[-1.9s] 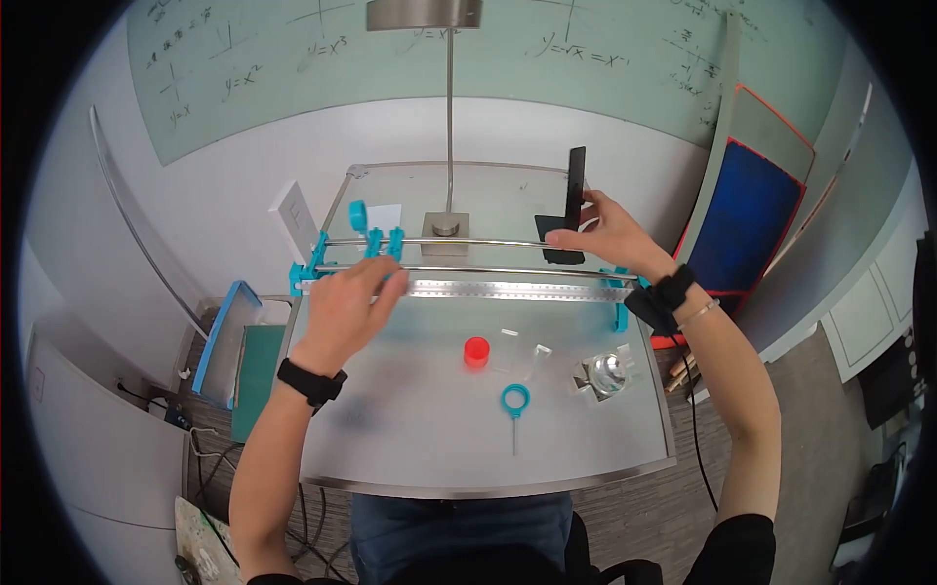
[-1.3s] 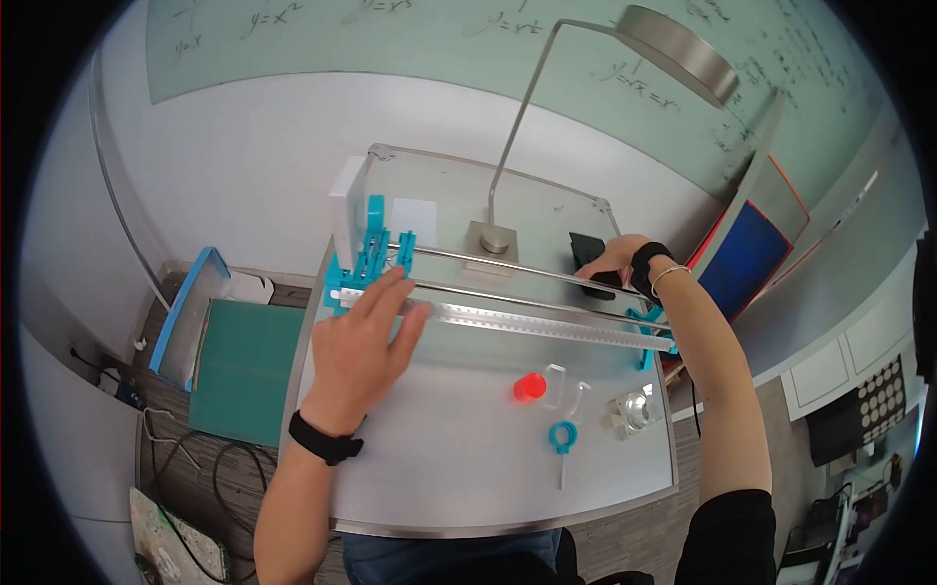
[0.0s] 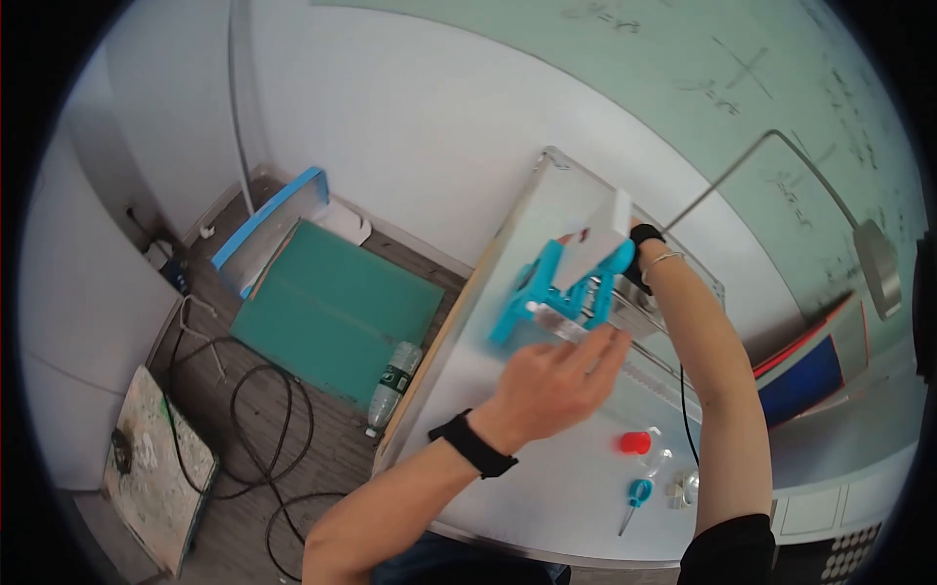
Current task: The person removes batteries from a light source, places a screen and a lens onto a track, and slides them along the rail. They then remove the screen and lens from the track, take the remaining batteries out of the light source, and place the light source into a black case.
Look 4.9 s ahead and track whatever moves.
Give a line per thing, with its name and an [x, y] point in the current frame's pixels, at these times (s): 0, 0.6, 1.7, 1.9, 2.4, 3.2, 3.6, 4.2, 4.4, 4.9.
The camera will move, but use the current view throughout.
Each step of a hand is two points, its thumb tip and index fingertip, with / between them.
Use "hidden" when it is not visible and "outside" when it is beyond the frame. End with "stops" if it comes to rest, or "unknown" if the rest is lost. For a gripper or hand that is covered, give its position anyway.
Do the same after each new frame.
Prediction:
white screen card: hidden hidden [692, 295] [664, 279] [659, 277] [658, 276] [650, 268] [639, 260] [640, 260] [661, 279]
teal lens with slider base: [621, 257] [621, 257] [621, 257] [621, 257] [621, 257] [621, 257] [621, 257] [621, 257] [604, 245] [606, 249]
teal rail slider: [602, 297] [602, 297] [605, 301] [600, 297] [602, 301] [603, 303] [602, 300] [597, 291] [600, 292] [621, 308]
left hand: [597, 363]/[612, 335] [599, 368]/[612, 351] [598, 361]/[610, 324] [583, 361]/[593, 320] [579, 359]/[590, 311] [576, 359]/[588, 312] [575, 358]/[589, 313] [579, 363]/[598, 316] [580, 365]/[600, 317] [589, 368]/[610, 320]
right hand: [558, 239]/[577, 234] [609, 233]/[620, 223] [641, 358]/[689, 259] [611, 344]/[655, 247] [609, 336]/[653, 247] [608, 334]/[656, 246] [603, 331]/[642, 248] [589, 340]/[627, 257] [594, 344]/[634, 263] [617, 359]/[653, 281]

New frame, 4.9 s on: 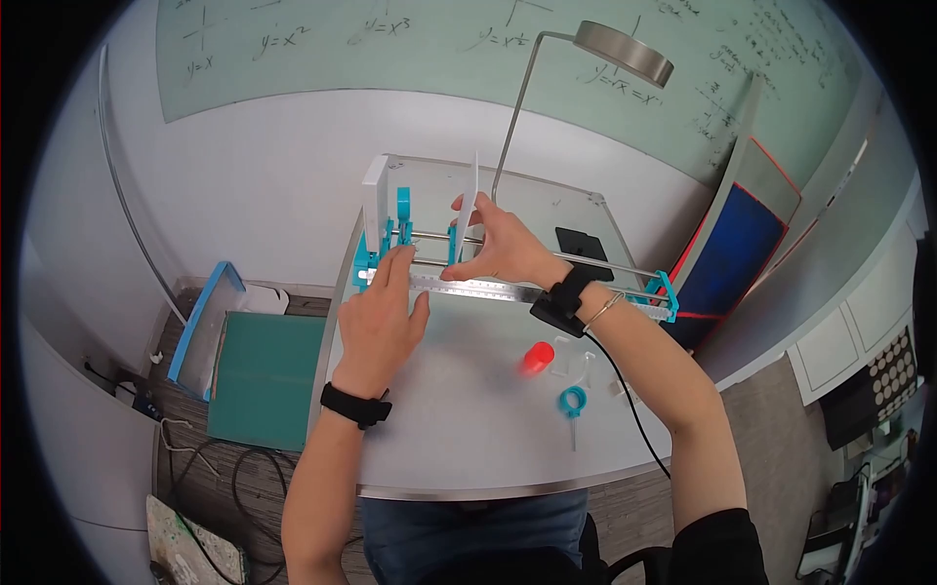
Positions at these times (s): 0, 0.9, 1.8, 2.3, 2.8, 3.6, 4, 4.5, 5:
white screen card: [468, 203] [534, 220] [568, 229] [621, 240] [621, 241] [664, 254] [666, 254] [672, 256] [690, 262]
teal lens with slider base: [404, 203] [427, 205] [482, 215] [481, 214] [557, 231] [556, 230] [607, 242] [616, 245] [617, 246]
teal rail slider: [452, 244] [511, 254] [543, 261] [591, 269] [593, 270] [636, 279] [638, 280] [645, 280] [663, 284]
left hand: [421, 297]/[409, 250] [443, 301]/[431, 256] [487, 305]/[485, 262] [488, 303]/[488, 261] [549, 315]/[558, 276] [549, 315]/[557, 277] [599, 322]/[602, 286] [601, 322]/[606, 289] [608, 318]/[616, 285]
right hand: [447, 281]/[459, 207] [510, 290]/[518, 221] [540, 293]/[549, 225] [592, 299]/[593, 236] [592, 300]/[594, 239] [637, 303]/[636, 250] [638, 306]/[637, 249] [645, 306]/[643, 253] [662, 309]/[661, 257]

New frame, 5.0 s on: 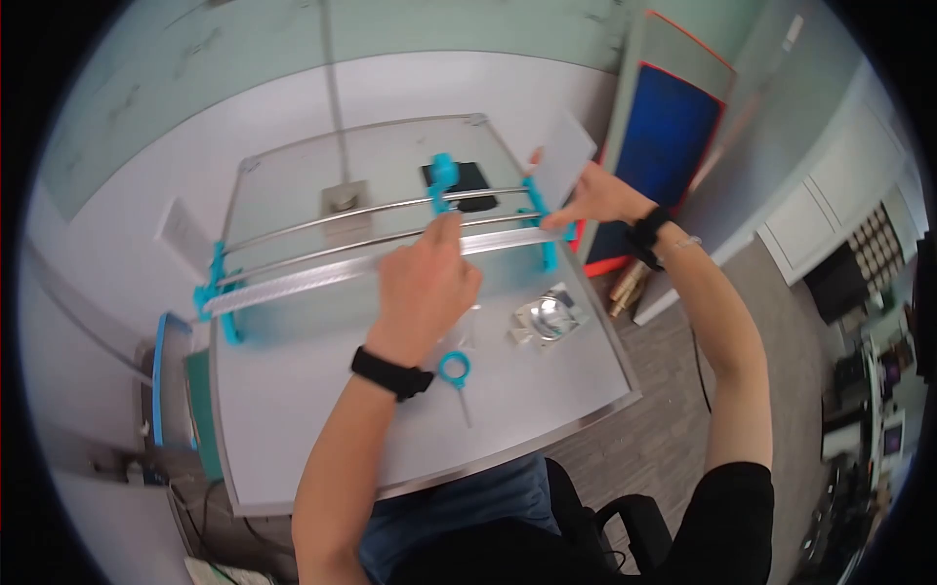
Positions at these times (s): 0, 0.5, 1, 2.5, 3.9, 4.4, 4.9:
white screen card: [562, 159] [564, 160] [579, 140] [404, 169] [419, 194] stops
teal lens with slider base: [444, 171] [505, 165] [523, 164] [197, 232] stops
teal rail slider: [536, 197] [549, 196] [548, 196] [232, 251] [247, 256] stops
silver folding magnifier: [548, 317] [548, 317] [548, 317] [548, 317] [551, 321] [536, 322] [526, 325]
left hand: [456, 265]/[456, 220] [512, 256]/[512, 215] [532, 249]/[530, 213] [246, 294]/[233, 270] [441, 350]/[441, 347] [483, 330]/[465, 331] [442, 311]/[429, 315]
right hand: [545, 229]/[531, 164] [555, 229]/[540, 165] [552, 198]/[545, 139] [386, 210]/[437, 187] [543, 337]/[550, 311] [553, 360]/[560, 293] [568, 347]/[547, 303]

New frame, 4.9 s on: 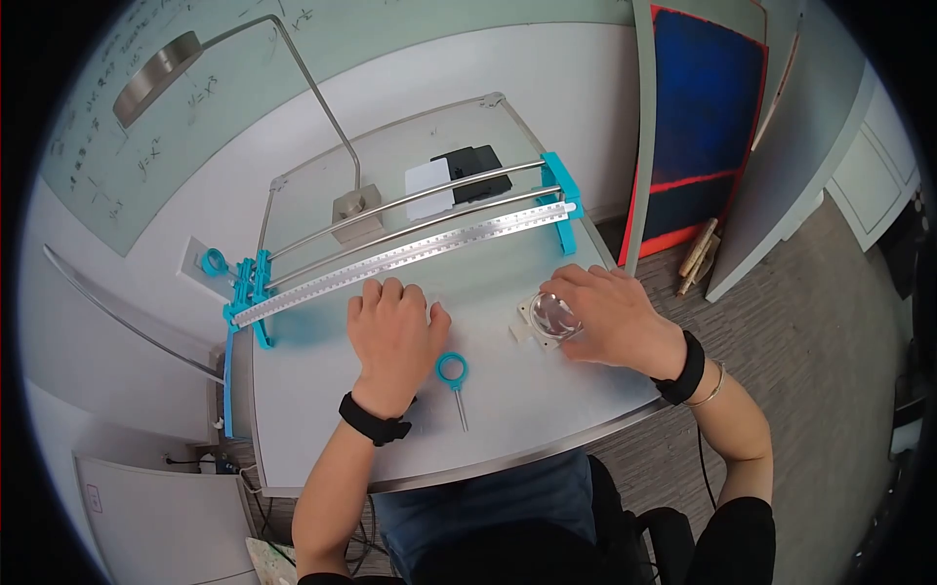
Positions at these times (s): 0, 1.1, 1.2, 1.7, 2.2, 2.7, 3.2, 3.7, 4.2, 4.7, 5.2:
red electric candle: [398, 328] [398, 328] [398, 328] [398, 328] [399, 328] [418, 307] [431, 304] stops
silver folding magnifier: [549, 316] [542, 318] [536, 307] [556, 294] [550, 285] [548, 284] [545, 284] [543, 284] [498, 324] stops
teal lens with metal handle: [452, 369] [452, 369] [452, 369] [452, 369] [452, 369] [452, 369] [452, 369] [455, 368] [477, 374] [452, 320] [435, 325]
left hand: [431, 312]/[415, 317] [509, 361]/[501, 298] [510, 354]/[493, 287] [432, 366]/[422, 349] [388, 358]/[378, 331] [410, 322]/[395, 295] [425, 319]/[410, 291] [467, 411]/[440, 421] [457, 423]/[441, 428] [465, 367]/[459, 369] [461, 362]/[455, 368]
right hand: [577, 344]/[550, 295] [545, 352]/[510, 264] [539, 349]/[529, 219] [537, 347]/[513, 274] [530, 339]/[514, 261] [527, 345]/[512, 253] [526, 346]/[515, 249] [543, 348]/[533, 234] [583, 363]/[617, 249] [591, 410]/[600, 326] [596, 360]/[595, 318]

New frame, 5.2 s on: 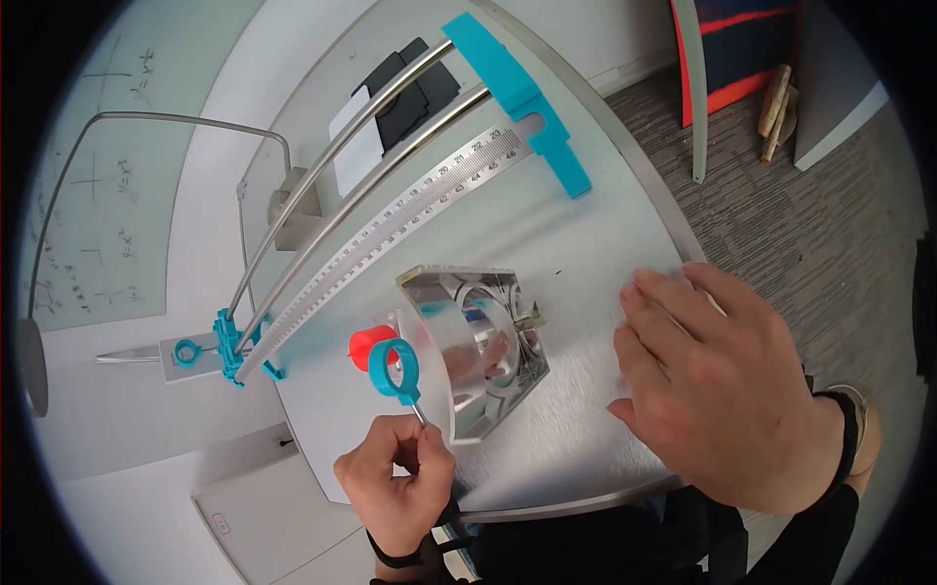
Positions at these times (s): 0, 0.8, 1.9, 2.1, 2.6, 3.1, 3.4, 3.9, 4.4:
teal lens with metal handle: [394, 369] [368, 376] [392, 372] [398, 371] [410, 369] [417, 377] [415, 373] hidden hidden
left hand: [428, 430]/[421, 441] [410, 426]/[401, 439] [430, 423]/[418, 437] [438, 422]/[428, 435] [462, 432]/[427, 422] [468, 440]/[416, 386] [474, 424]/[434, 382] [489, 428]/[447, 380] [502, 434]/[450, 383]
right hand: [643, 409]/[642, 338] [629, 403]/[632, 328] [622, 392]/[628, 322] [620, 390]/[630, 321] [620, 392]/[627, 324] [619, 389]/[631, 326] [619, 390]/[631, 326] [616, 386]/[630, 325] [620, 393]/[628, 327]

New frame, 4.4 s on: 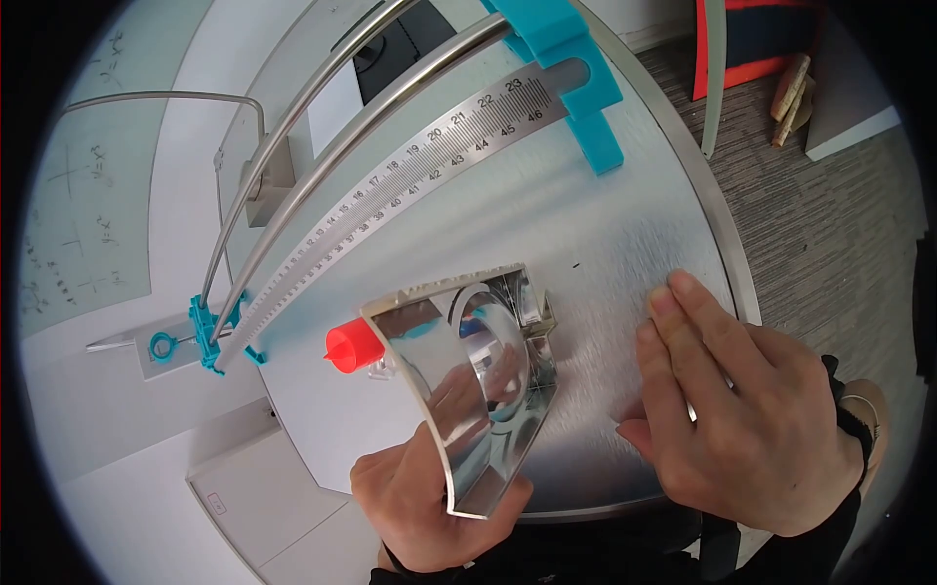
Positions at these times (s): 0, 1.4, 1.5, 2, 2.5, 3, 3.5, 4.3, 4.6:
silver folding magnifier: [466, 377] [519, 354] [505, 372] [462, 426] [517, 384] [550, 376] [489, 447] [399, 460] [399, 460]
left hand: [506, 450]/[446, 399] [419, 485]/[409, 500] [416, 482]/[406, 494] [412, 479]/[401, 490] [417, 476]/[409, 480] [415, 480]/[412, 476] [269, 517]/[281, 509] [234, 419]/[225, 426] [240, 410]/[230, 416]
right hand: [644, 412]/[660, 338] [562, 478]/[580, 327] [533, 474]/[525, 283] [472, 469]/[452, 354] [503, 422]/[536, 321] [508, 420]/[626, 293] [456, 456]/[503, 377] [259, 137]/[267, 90] [278, 164]/[300, 105]

